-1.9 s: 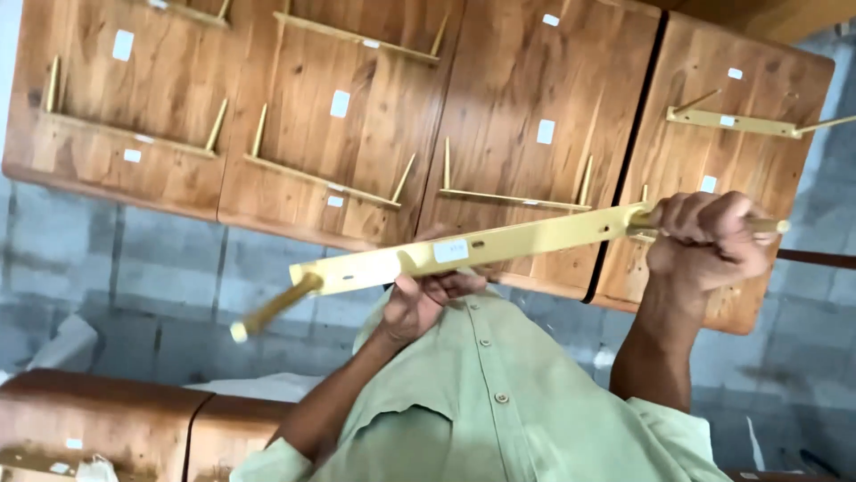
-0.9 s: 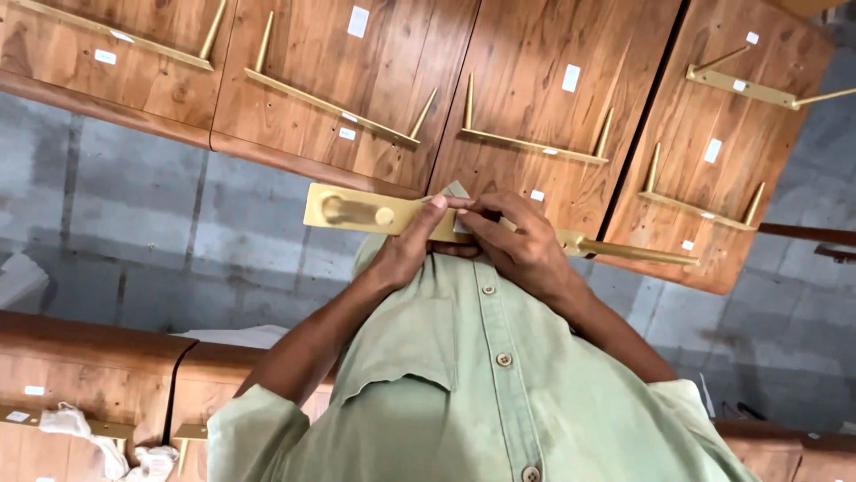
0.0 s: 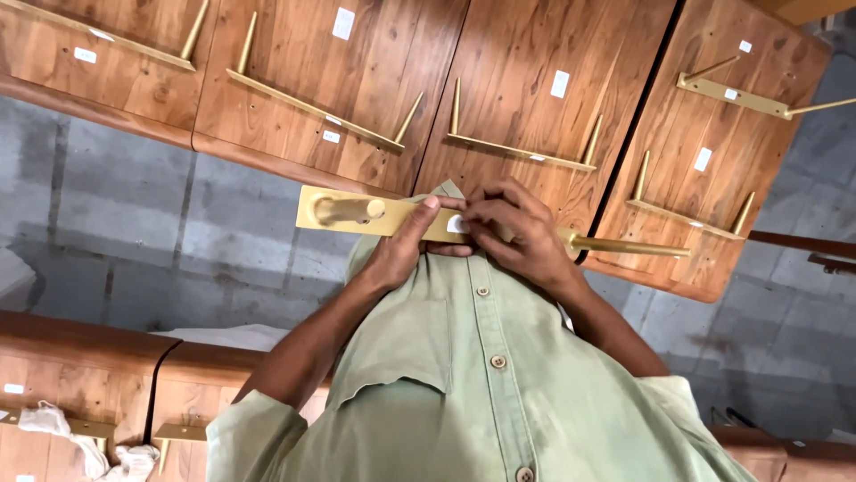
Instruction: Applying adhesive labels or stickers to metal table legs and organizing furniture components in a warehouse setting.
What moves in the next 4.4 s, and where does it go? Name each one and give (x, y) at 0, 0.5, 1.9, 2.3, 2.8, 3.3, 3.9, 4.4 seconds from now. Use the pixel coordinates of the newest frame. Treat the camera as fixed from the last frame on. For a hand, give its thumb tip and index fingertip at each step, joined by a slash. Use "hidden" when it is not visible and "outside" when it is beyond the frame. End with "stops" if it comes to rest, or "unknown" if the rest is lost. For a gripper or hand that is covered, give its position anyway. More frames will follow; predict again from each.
gold metal two-leg bracket: (444, 225) (450, 225) (482, 185) (486, 190) (479, 197) (473, 196) (484, 202) (485, 209)
small white sticker: (457, 225) (463, 230) (525, 205) (538, 190) (479, 204) (473, 196) hidden hidden
left hand: (427, 196)/(465, 209) (434, 200)/(469, 207) (491, 179)/(478, 149) (491, 175)/(488, 165) (440, 176)/(494, 176) (475, 206)/(481, 186) (483, 229)/(487, 196) (486, 235)/(494, 198)
right hand: (468, 226)/(469, 213) (454, 239)/(467, 214) (532, 195)/(521, 206) (553, 173)/(542, 171) (492, 192)/(484, 179) (488, 195)/(479, 181) (471, 190)/(476, 189) (476, 197)/(469, 202)

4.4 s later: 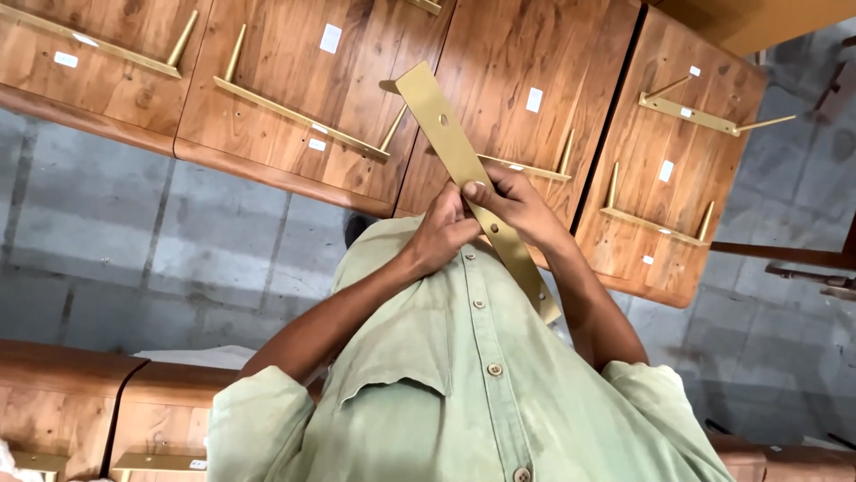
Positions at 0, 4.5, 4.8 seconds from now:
gold metal two-leg bracket: (477, 194) (551, 34) (551, 34)
gold metal two-leg bracket: (689, 114) (776, 134) (635, 234)
small white sticker: (686, 112) (779, 130) (640, 240)
right hand: (470, 180)/(462, 189) outside/(850, 180) outside/(783, 361)

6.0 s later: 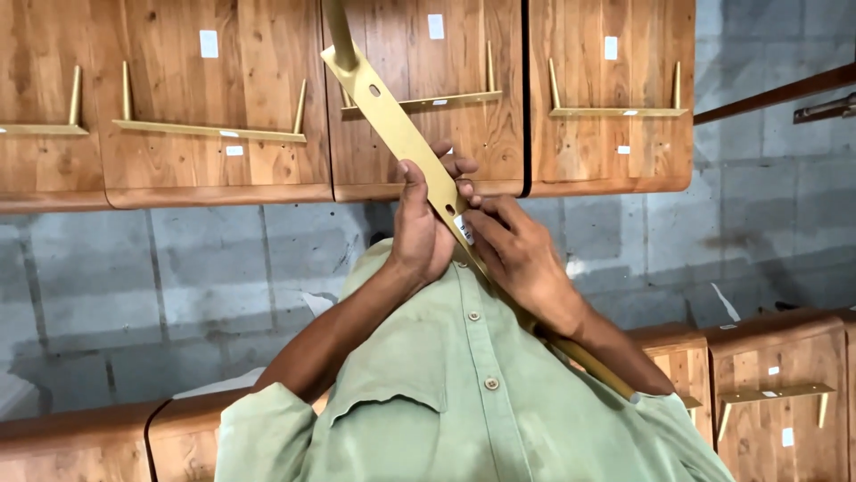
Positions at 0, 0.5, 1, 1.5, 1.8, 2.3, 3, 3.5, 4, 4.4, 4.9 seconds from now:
gold metal two-leg bracket: (452, 214) (460, 203) (458, 201) (456, 211) (457, 218) (461, 213) (464, 215) (452, 177) (463, 186) (438, 212) (439, 195)
small white sticker: (463, 229) (475, 214) (474, 215) (473, 226) (501, 216) (506, 219) (498, 203) (575, 176) (431, 159) (497, 70) (465, 182)
left hand: (396, 161)/(448, 142) (406, 153)/(453, 136) (404, 160)/(450, 134) (402, 173)/(447, 146) (402, 179)/(445, 156) (462, 197)/(453, 172) (462, 223)/(485, 189) (449, 197)/(440, 209) (453, 217)/(448, 172) (450, 225)/(452, 198) (448, 209)/(450, 182)
right hand: (472, 232)/(465, 209) (482, 214)/(489, 200) (481, 213)/(480, 198) (474, 229)/(475, 210) (507, 214)/(509, 212) (518, 210)/(510, 210) (512, 196)/(507, 203) (572, 180)/(570, 179) (443, 154)/(444, 147) (493, 83)/(489, 71) (470, 176)/(474, 172)

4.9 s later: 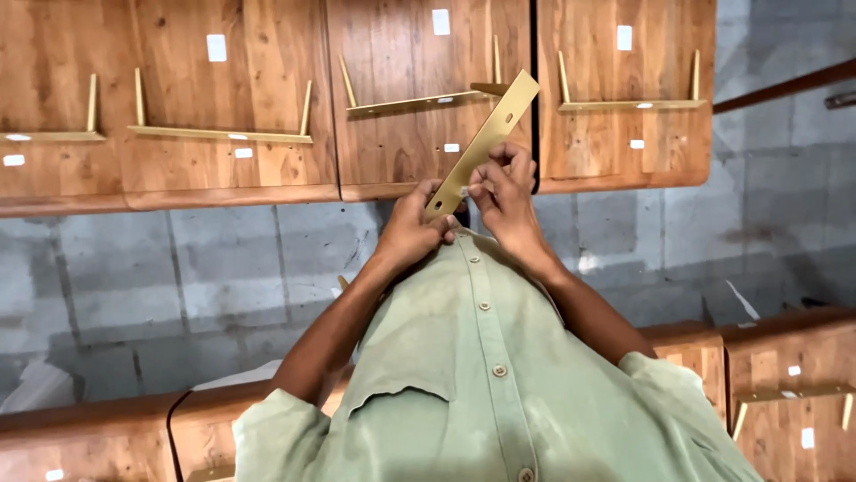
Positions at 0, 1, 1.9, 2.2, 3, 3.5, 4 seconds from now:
gold metal two-leg bracket: (441, 204) (425, 202) (429, 206) (427, 204) (413, 211) (395, 225) (395, 236)
small white sticker: (467, 190) (438, 188) (442, 194) (441, 192) (430, 193) (413, 207) (406, 229)
left hand: (450, 217)/(452, 190) (439, 205)/(437, 196) (444, 203)/(436, 203) (441, 198)/(433, 201) (418, 214)/(420, 212) (397, 225)/(404, 218) (404, 235)/(408, 230)
right hand: (472, 184)/(476, 180) (451, 180)/(447, 187) (454, 190)/(452, 195) (454, 189)/(456, 189) (423, 195)/(419, 206) (415, 206)/(406, 222) (419, 215)/(410, 240)

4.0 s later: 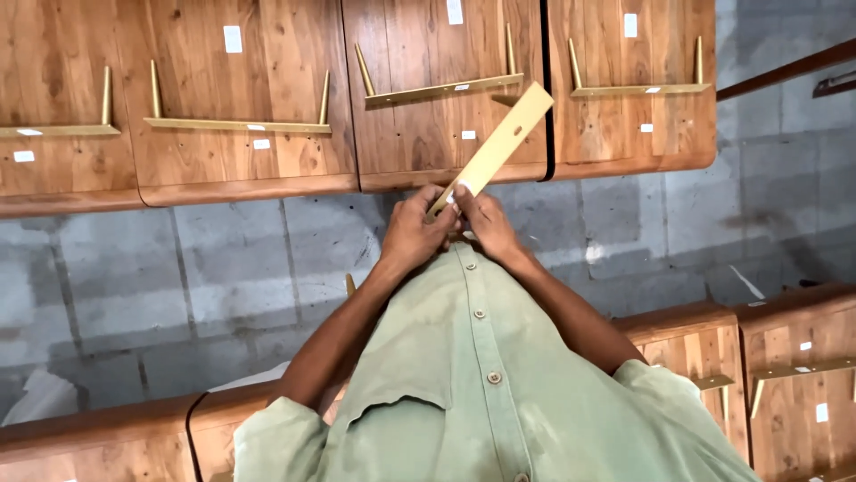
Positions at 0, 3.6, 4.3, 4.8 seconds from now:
gold metal two-leg bracket: (451, 198) outside hidden hidden
right hand: (466, 182)/(452, 212) (549, 97)/(544, 100) (450, 120)/(450, 123) (170, 233)/(159, 231)

